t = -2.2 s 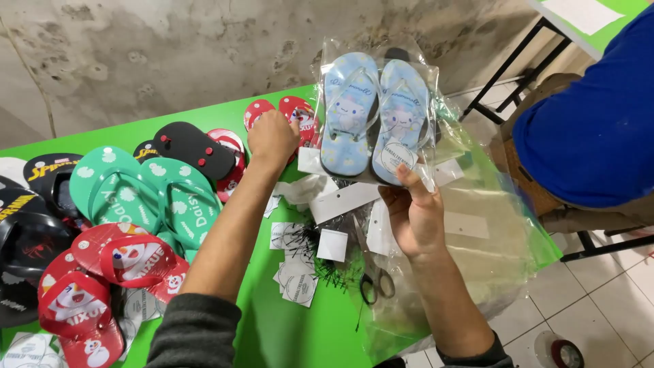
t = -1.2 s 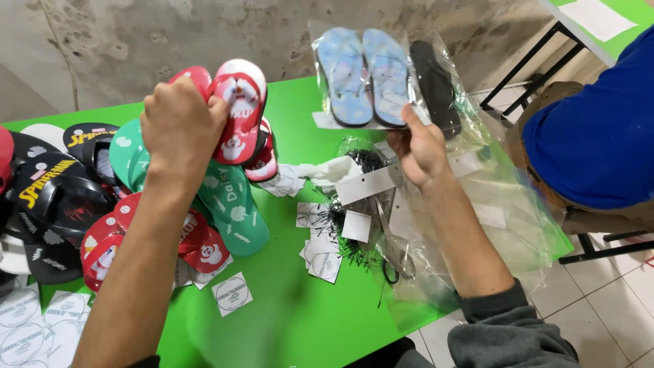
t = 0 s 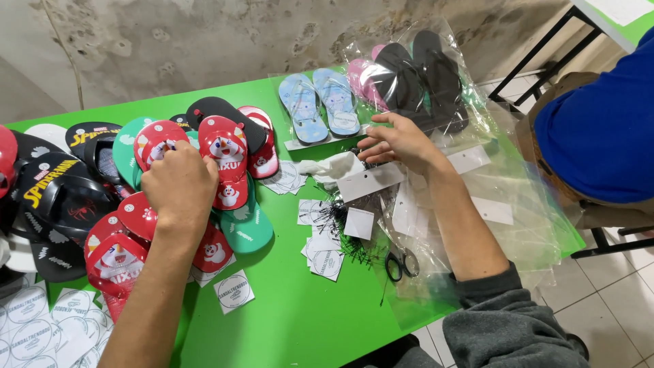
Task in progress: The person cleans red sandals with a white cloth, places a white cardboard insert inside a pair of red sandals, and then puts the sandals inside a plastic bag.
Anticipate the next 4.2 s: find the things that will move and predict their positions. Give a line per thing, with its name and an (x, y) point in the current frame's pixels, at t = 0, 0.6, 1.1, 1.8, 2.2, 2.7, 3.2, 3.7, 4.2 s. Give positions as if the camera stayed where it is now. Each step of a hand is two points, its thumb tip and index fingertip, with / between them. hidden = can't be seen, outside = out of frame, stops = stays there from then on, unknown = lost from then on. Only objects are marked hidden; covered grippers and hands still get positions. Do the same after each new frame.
small red Mixue sandal: (163, 151) (164, 147) (248, 221) (273, 283) (284, 297) (282, 299) (282, 294) (291, 293) (289, 288)
small red Mixue sandal: (225, 160) (225, 160) (306, 241) (328, 295) (329, 289) stops
white cloth: (331, 167) (331, 167) (331, 167) (331, 167) (331, 167) (325, 162) (306, 231) (289, 236) (289, 225)
left hand: (207, 163)/(187, 164) (204, 159)/(184, 161) (282, 240)/(268, 242) (317, 290)/(298, 313) (305, 276)/(284, 295) (266, 274)/(254, 275) (272, 270)/(254, 276) (282, 273)/(274, 268) (280, 273)/(270, 266)
right hand: (367, 130)/(374, 119) (371, 180)/(370, 186) (375, 199)/(385, 210) (333, 218)/(328, 209) (324, 213)/(322, 200) (338, 167)/(336, 164) (316, 206)/(306, 198) (297, 236)/(293, 238) (303, 232)/(286, 223)

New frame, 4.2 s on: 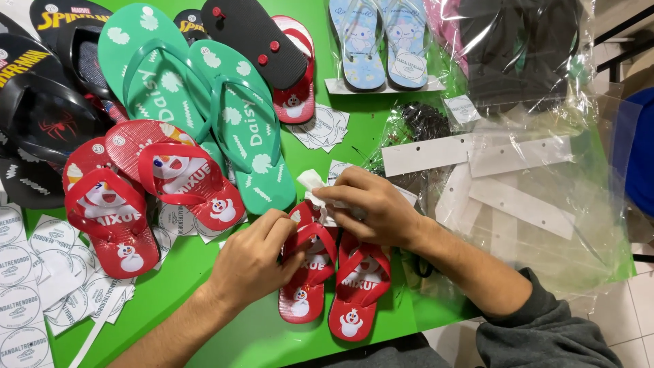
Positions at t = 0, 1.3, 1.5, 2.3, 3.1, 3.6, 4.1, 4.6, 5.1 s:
white cloth: (317, 190) (320, 205) (321, 209) (325, 212) (327, 212) (323, 221) (327, 209) (317, 203) (322, 208)
left hand: (298, 244)/(287, 236) (313, 243)/(298, 231) (315, 245)/(298, 231) (310, 243)/(294, 235) (311, 242)/(291, 239) (314, 241)/(301, 228) (311, 241)/(299, 222) (296, 250)/(276, 245) (290, 239)/(280, 235)
right hand: (335, 205)/(317, 192) (330, 212)/(326, 212) (331, 231)/(331, 225) (336, 209)/(330, 201) (339, 211)/(336, 206) (334, 218)/(328, 217) (334, 204)/(340, 206) (325, 213)/(316, 206) (334, 201)/(323, 196)

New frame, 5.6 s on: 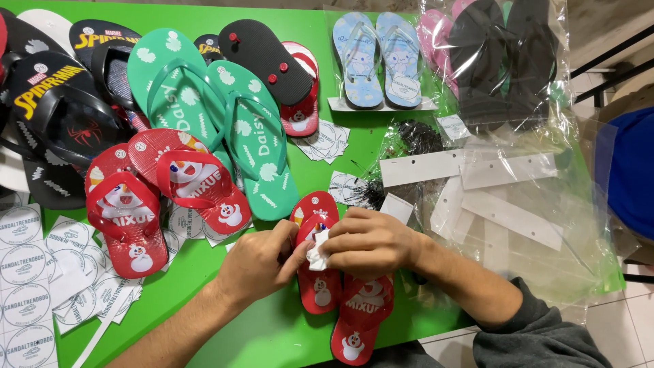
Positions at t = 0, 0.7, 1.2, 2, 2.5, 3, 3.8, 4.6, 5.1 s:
white cloth: (319, 250) (313, 257) (315, 258) (315, 249) (313, 247) (311, 248) (313, 261) (316, 297) (309, 294)
left hand: (306, 243)/(294, 242) (305, 240)/(295, 234) (304, 239)/(297, 229) stops
right hand: (334, 260)/(332, 264) (320, 260)/(323, 264) (323, 253)/(325, 271) (321, 254)/(326, 268) (315, 264)/(327, 269) (318, 263)/(321, 267) (335, 272)/(324, 277) (322, 299)/(321, 310) (317, 291)/(313, 301)

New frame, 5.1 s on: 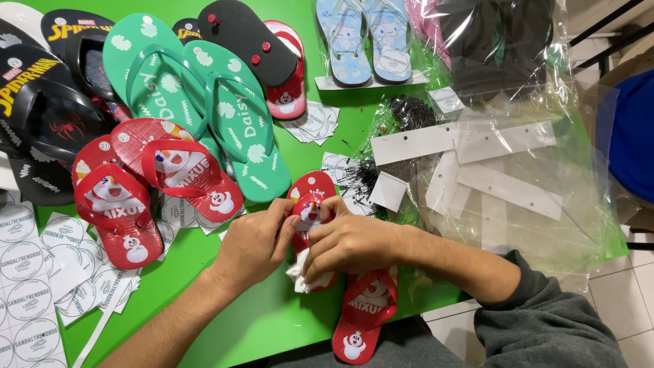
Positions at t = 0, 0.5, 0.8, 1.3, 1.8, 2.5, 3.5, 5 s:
small red Mixue sandal: (312, 225) (317, 226) (314, 225) (316, 225) (318, 229) (319, 229) (306, 235) (277, 182)
white cloth: (302, 273) (304, 225) (311, 261) (308, 252) (311, 217) (310, 184) (316, 173) (299, 234)
left hand: (296, 218)/(293, 210) (293, 217)/(291, 213) (295, 218)/(289, 216) (295, 217)/(290, 215) (291, 220)/(286, 223) (299, 223)/(292, 217) (286, 222)/(284, 214) (272, 200)/(251, 178)
right hand: (310, 269)/(307, 280) (313, 232)/(309, 238) (316, 260)/(326, 274) (317, 242)/(320, 262) (322, 218)/(325, 226) (327, 183)/(315, 185) (344, 172)/(319, 175) (323, 224)/(302, 237)

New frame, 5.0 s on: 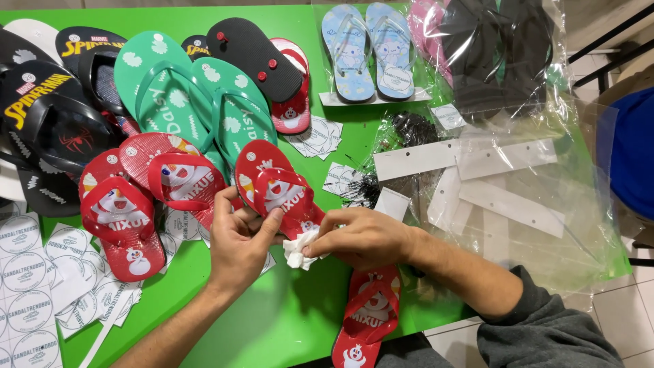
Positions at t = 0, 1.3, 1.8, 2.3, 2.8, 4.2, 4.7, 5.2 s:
small red Mixue sandal: (280, 196) (272, 197) (291, 235) (290, 239) (290, 237) (299, 245) (301, 223) (297, 221)
white cloth: (300, 250) (311, 220) (310, 264) (327, 188) (322, 209) (348, 173) (338, 189) (336, 195)
left hand: (274, 214)/(254, 192) (263, 214)/(243, 192) (275, 220)/(287, 191) (281, 220)/(294, 197) (281, 215)/(299, 204) (284, 226)/(302, 203) (292, 262)/(316, 221) (287, 257)/(298, 188)
right hand: (325, 240)/(304, 254) (331, 209)/(318, 223) (318, 275)/(323, 272) (353, 207)/(332, 201) (329, 214)/(328, 193) (354, 179)/(347, 166) (342, 193)/(330, 183) (347, 203)/(342, 197)

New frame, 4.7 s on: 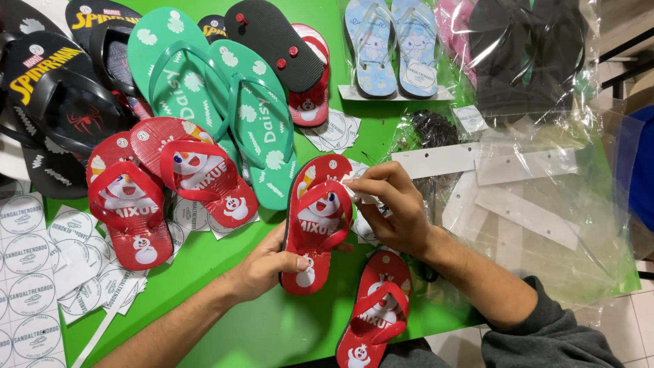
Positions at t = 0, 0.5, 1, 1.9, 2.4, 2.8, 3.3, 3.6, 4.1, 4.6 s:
small red Mixue sandal: (318, 222) (316, 220) (320, 223) (320, 228) (322, 213) (328, 210) (321, 199) (326, 200) (321, 213) (326, 208)
white cloth: (360, 189) (358, 196) (351, 197) (364, 178) (373, 195) (333, 254) (333, 267) (333, 238) (405, 307) (401, 287)
left hand: (308, 262)/(333, 220) (306, 259)/(317, 185) (329, 271)/(318, 185) (307, 261)/(334, 202) (308, 244)/(331, 206) (322, 261)/(341, 221) (310, 246)/(332, 215) (305, 234)/(328, 215) (295, 227)/(297, 193) (300, 231)/(302, 208)
right hand: (363, 193)/(352, 183) (368, 204)/(365, 199) (361, 198)/(349, 199) (362, 180)/(366, 169) (376, 201)/(381, 191) (344, 259)/(332, 253) (337, 268)/(332, 266) (351, 238)/(339, 235) (403, 314)/(395, 319) (396, 293)/(388, 297)

